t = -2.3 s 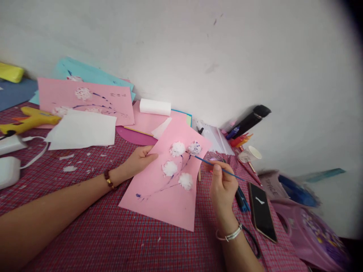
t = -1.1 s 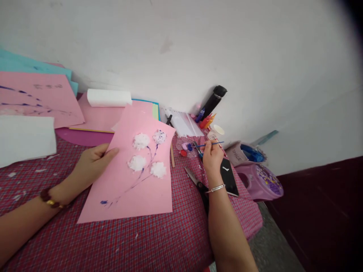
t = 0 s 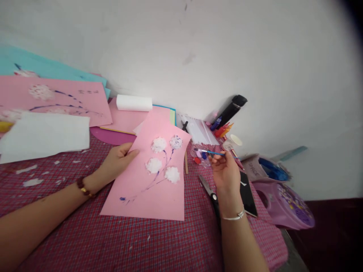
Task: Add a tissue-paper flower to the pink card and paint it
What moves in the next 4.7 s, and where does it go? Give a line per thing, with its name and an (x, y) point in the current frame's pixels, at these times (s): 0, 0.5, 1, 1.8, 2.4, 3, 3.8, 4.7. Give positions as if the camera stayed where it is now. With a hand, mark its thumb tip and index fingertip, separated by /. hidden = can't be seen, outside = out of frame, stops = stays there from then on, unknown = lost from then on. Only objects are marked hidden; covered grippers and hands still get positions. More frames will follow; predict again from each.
thin blue paintbrush: (211, 153) (195, 156) (199, 156) (192, 153) (198, 154) (196, 154) (189, 155) (220, 148)
left hand: (140, 152)/(140, 154) (141, 152)/(141, 154) (142, 152)/(141, 153) (140, 154)/(133, 161) stops
right hand: (226, 150)/(220, 155) (198, 156)/(191, 155) (201, 156)/(193, 155) (198, 154)/(192, 152) (203, 152)/(197, 153) (202, 152)/(197, 153) (194, 155)/(188, 153) (230, 151)/(221, 151)

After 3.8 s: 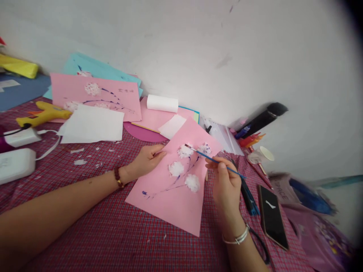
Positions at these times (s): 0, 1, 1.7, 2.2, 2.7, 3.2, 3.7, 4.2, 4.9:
thin blue paintbrush: (214, 161) (252, 160) (254, 167) (227, 160) (216, 164) (211, 163) (209, 166) (208, 166) (213, 168)
right hand: (221, 163)/(213, 159) (265, 165)/(252, 163) (253, 164)/(248, 166) (247, 162)/(239, 164) (220, 165)/(212, 162) (215, 164)/(208, 160) (213, 167)/(206, 164) (209, 166)/(202, 163) (216, 168)/(209, 165)

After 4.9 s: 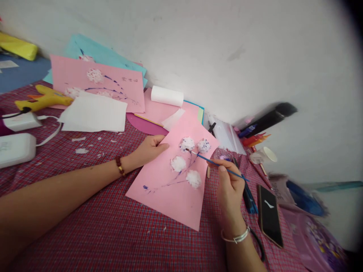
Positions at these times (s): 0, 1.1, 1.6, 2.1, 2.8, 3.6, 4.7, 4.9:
thin blue paintbrush: (217, 165) (221, 162) (222, 163) (217, 160) (225, 163) (227, 161) (213, 163) (212, 162)
right hand: (220, 165)/(213, 162) (224, 163)/(218, 161) (224, 163)/(218, 160) (223, 161)/(216, 159) (230, 164)/(224, 162) (232, 162)/(225, 160) (219, 164)/(211, 162) (216, 162)/(209, 160)

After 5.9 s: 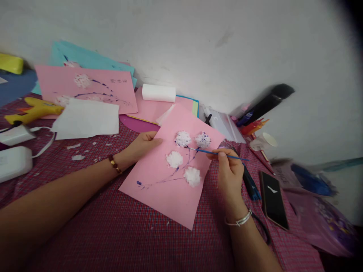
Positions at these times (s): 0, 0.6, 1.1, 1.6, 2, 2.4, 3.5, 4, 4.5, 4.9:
thin blue paintbrush: (216, 153) (260, 157) (253, 156) (238, 156) (231, 156) (228, 155) (225, 155) (230, 154) (223, 153) (223, 154)
left hand: (165, 141)/(165, 142) (165, 141)/(165, 141) (166, 141)/(165, 140) (164, 140)/(164, 139) (164, 141)/(164, 139) (164, 141)/(164, 139) (167, 143)/(166, 143) (167, 144)/(167, 144) (167, 146)/(164, 150) (167, 145)/(163, 151)
right hand: (221, 152)/(214, 153) (267, 154)/(259, 155) (255, 153)/(248, 155) (248, 155)/(239, 155) (234, 154)/(226, 154) (232, 152)/(225, 153) (230, 153)/(222, 153) (233, 154)/(227, 151) (226, 153)/(218, 151) (228, 153)/(219, 151)

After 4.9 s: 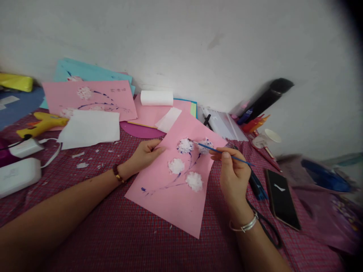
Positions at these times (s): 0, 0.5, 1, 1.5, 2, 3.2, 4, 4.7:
pink card with four white tissue flowers: (177, 170) (176, 170) (176, 170) (176, 170) (175, 170) (174, 168) (174, 149) (174, 176)
thin blue paintbrush: (222, 153) (218, 154) (215, 157) (215, 158) (211, 159) (209, 163) (231, 145) (226, 139)
left hand: (166, 149)/(163, 154) (166, 148)/(164, 154) (166, 149)/(164, 153) (166, 149)/(164, 154) (166, 148)/(165, 151) (165, 147)/(164, 150) (155, 132)/(156, 132) (154, 170)/(157, 163)
right hand: (226, 153)/(218, 151) (221, 155)/(214, 152) (220, 156)/(213, 155) (216, 158)/(210, 156) (215, 161)/(209, 158) (208, 163)/(202, 160) (246, 150)/(243, 150) (244, 150)/(241, 150)

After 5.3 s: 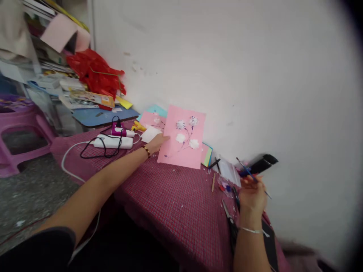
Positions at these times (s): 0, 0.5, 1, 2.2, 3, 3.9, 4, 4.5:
pink card with four white tissue flowers: (182, 138) (184, 147) (185, 158) (185, 151) stops
thin blue paintbrush: (252, 177) (259, 183) (250, 192) (217, 171) (221, 173) (213, 170) (218, 172) (214, 172)
left hand: (171, 137)/(172, 138) (173, 147)/(173, 146) (176, 155)/(175, 154) (173, 150)/(173, 148) stops
right hand: (256, 181)/(255, 179) (263, 178)/(254, 179) (246, 186)/(248, 186) (220, 172)/(215, 171) (218, 171)/(213, 169) (215, 171)/(211, 169) (216, 170)/(212, 168) (218, 172)/(215, 171)

